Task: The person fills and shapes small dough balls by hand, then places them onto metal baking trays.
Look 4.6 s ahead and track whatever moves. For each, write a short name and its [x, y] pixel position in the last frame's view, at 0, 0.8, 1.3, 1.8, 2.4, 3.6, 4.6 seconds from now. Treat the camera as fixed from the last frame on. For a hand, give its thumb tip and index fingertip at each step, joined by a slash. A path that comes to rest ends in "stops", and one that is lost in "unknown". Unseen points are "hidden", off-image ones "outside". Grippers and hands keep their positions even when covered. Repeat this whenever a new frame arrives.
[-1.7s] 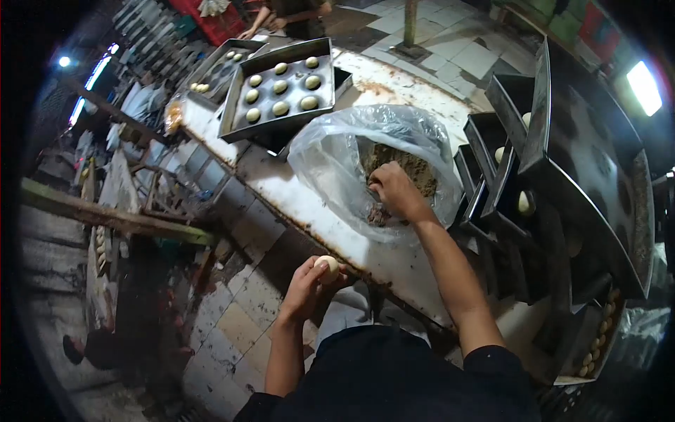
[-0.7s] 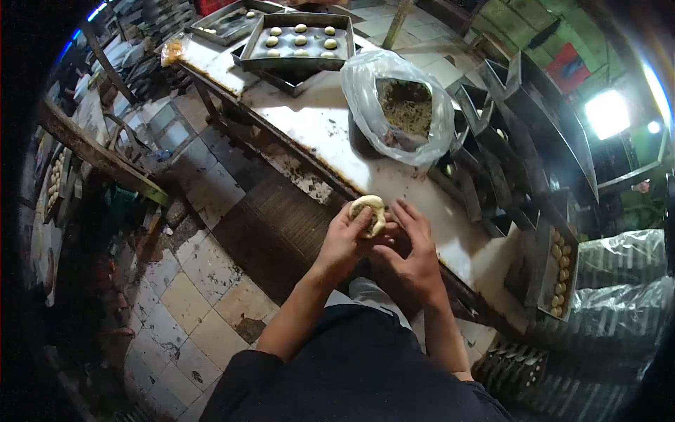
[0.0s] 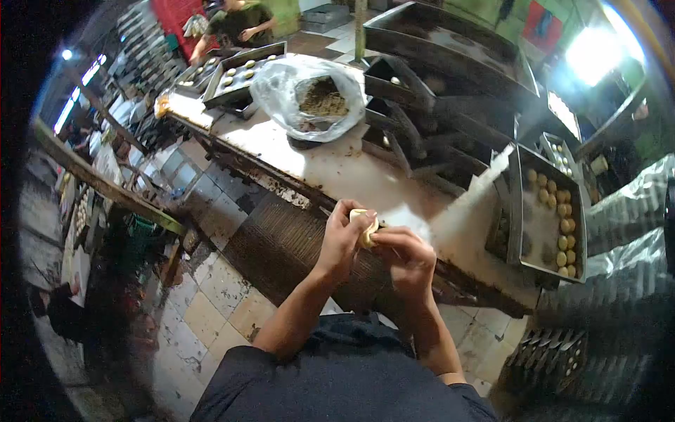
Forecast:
pale dough ball: [366, 228] [286, 203] [313, 194] [391, 119] [492, 39] [455, 45] [455, 45]
pale dough ball: [543, 195] [543, 195] [543, 195] [543, 195] hidden [547, 196] [312, 185]
left hand: [365, 210]/[366, 207] [279, 200]/[287, 196] [305, 170]/[319, 184] [458, 174]/[462, 167] [342, 133]/[350, 133] [550, 204]/[554, 200] [304, 169]/[311, 172]
right hand: [377, 249]/[376, 232] [287, 217]/[288, 204] [314, 193]/[316, 181] [458, 183]/[444, 179] [471, 26]/[485, 17] [531, 250]/[528, 254] [316, 156]/[323, 153]

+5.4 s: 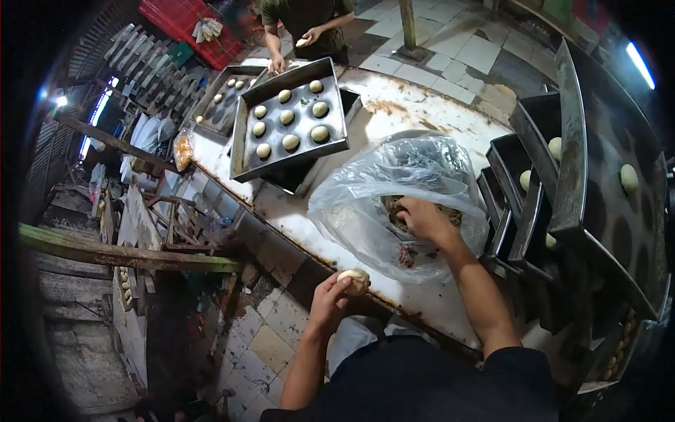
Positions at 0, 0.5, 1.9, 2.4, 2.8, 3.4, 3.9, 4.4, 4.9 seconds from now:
pale dough ball: [353, 281] [399, 278] [519, 414] hidden hidden hidden hidden [649, 210] [649, 210]
pale dough ball: [626, 300] [626, 300] [626, 300] [626, 300] [626, 300] [626, 300] [626, 300] [626, 300] [621, 283]
left hand: [348, 280]/[357, 275] [385, 268]/[404, 263] [527, 416]/[522, 414] [504, 345]/[508, 327] [486, 324]/[493, 301] [487, 325]/[494, 303] [487, 325]/[495, 302] [542, 349]/[540, 339] [617, 298]/[622, 288]
right hand: [399, 216]/[397, 207] [409, 279]/[409, 273] [524, 421]/[534, 413] [531, 335]/[536, 330] [535, 327]/[535, 329] [541, 343]/[544, 343] unknown

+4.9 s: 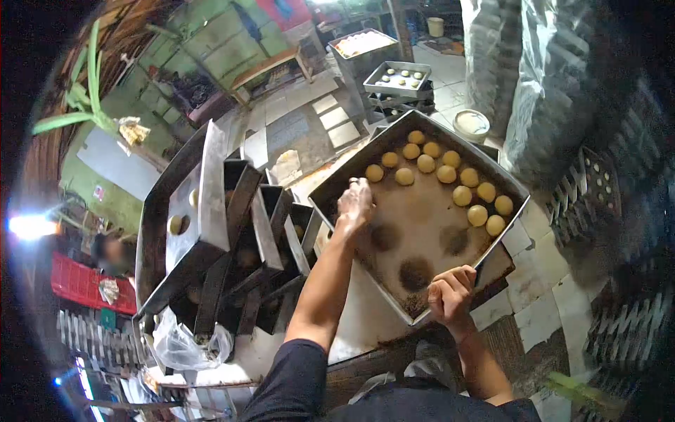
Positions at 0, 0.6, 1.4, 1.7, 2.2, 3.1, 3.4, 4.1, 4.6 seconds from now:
pale dough ball: [355, 187] outside [194, 414] [188, 394] [197, 376] [276, 421] [305, 401] outside hidden
left hand: [368, 199]/[362, 186] outside [195, 412]/[200, 411] [190, 394]/[196, 392] [192, 381]/[198, 375] outside/[264, 420] [295, 404]/[304, 393] outside/[269, 420] [250, 402]/[247, 397]
right hand: [433, 287]/[437, 291] [310, 358]/[310, 350] [183, 334]/[183, 330] [192, 332]/[193, 326] [197, 382]/[195, 380] outside [318, 414]/[310, 409] outside/[265, 420] [256, 404]/[253, 396]

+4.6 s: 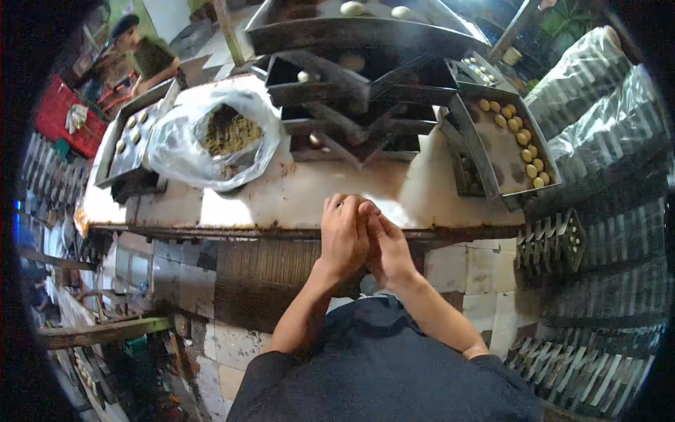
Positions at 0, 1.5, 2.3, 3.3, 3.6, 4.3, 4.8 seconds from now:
pale dough ball: [500, 120] hidden [498, 118] [282, 192] [177, 246] [195, 189] [233, 260]
lump of brown filling: hidden hidden hidden hidden hidden [213, 143] [235, 259]
left hand: [366, 208]/[366, 199] [352, 172]/[353, 171] [497, 130]/[501, 123] [243, 254]/[250, 248] [177, 245]/[187, 243] [193, 188]/[204, 186] [229, 254]/[239, 240]
right hand: [374, 214]/[357, 207] outside [520, 171]/[519, 174] [219, 257]/[214, 250] [218, 137]/[218, 132] [215, 141]/[215, 142] [247, 267]/[228, 244]

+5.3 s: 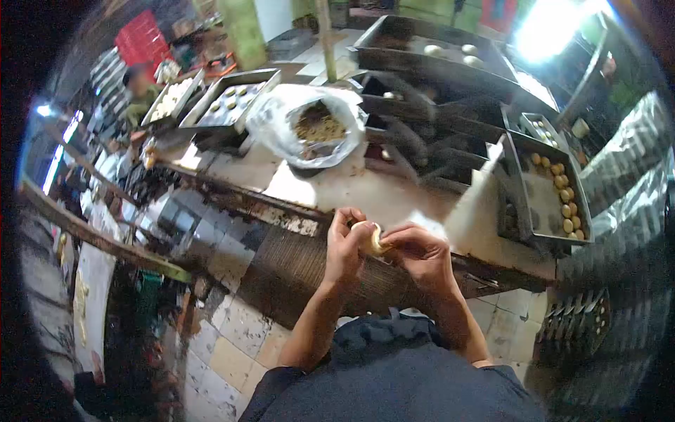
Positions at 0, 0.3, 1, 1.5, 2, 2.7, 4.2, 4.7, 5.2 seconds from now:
pale dough ball: [374, 241] [486, 243] [471, 221] [481, 148] [482, 76] stops
pale dough ball: [566, 211] [566, 211] [566, 211] [566, 211] [567, 211] [567, 211] [250, 209] [281, 179] [312, 199]
lump of brown filling: hidden hidden hidden hidden hidden hidden hidden [304, 132] [304, 193]
left hand: [366, 221]/[367, 217] [508, 242]/[510, 233] [482, 202]/[479, 211] [430, 124]/[434, 108] [486, 158]/[494, 159] [569, 212]/[576, 206] [239, 194]/[247, 197] [275, 165]/[282, 165] [296, 191]/[310, 187]
right hand: [388, 252]/[386, 238] [508, 246]/[511, 238] [482, 207]/[480, 203] [428, 107]/[416, 110] [490, 50]/[492, 51] [541, 214]/[542, 225] [301, 132]/[300, 128] [305, 133]/[307, 131] [312, 202]/[310, 183]

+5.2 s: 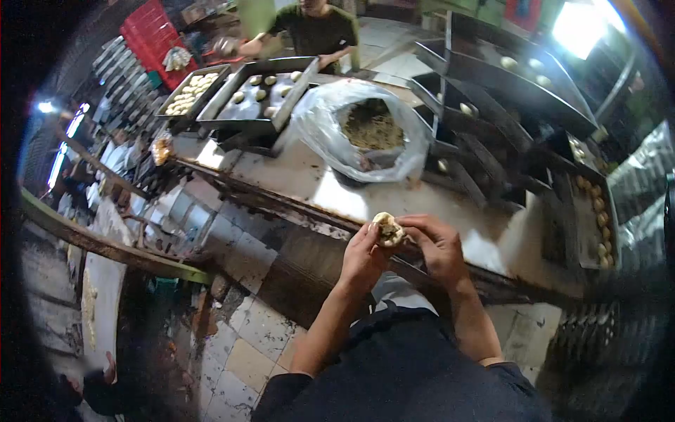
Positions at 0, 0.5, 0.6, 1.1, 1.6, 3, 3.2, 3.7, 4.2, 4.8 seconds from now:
pale dough ball: [387, 230] [487, 338] [513, 341] [580, 334] [536, 326] [519, 85] [520, 85] [520, 85] [520, 85] hidden
pale dough ball: [580, 183] [580, 183] [580, 183] [580, 183] [580, 183] hidden hidden hidden [575, 180] [370, 283]
left hand: [374, 224]/[388, 217] [487, 335]/[485, 319] [515, 331]/[517, 319] [582, 331]/[579, 328] [538, 323]/[536, 320] [476, 153]/[477, 143] [439, 147]/[445, 143] [493, 211]/[491, 212] [561, 257]/[555, 253] [360, 280]/[369, 272]
right hand: [405, 245]/[400, 221] [486, 353]/[496, 330] [514, 360]/[524, 350] [583, 347]/[589, 339] [548, 340]/[549, 335] [532, 74]/[528, 75] [533, 64]/[538, 71] [620, 120]/[617, 118] [573, 177]/[576, 181] [421, 319]/[415, 309]

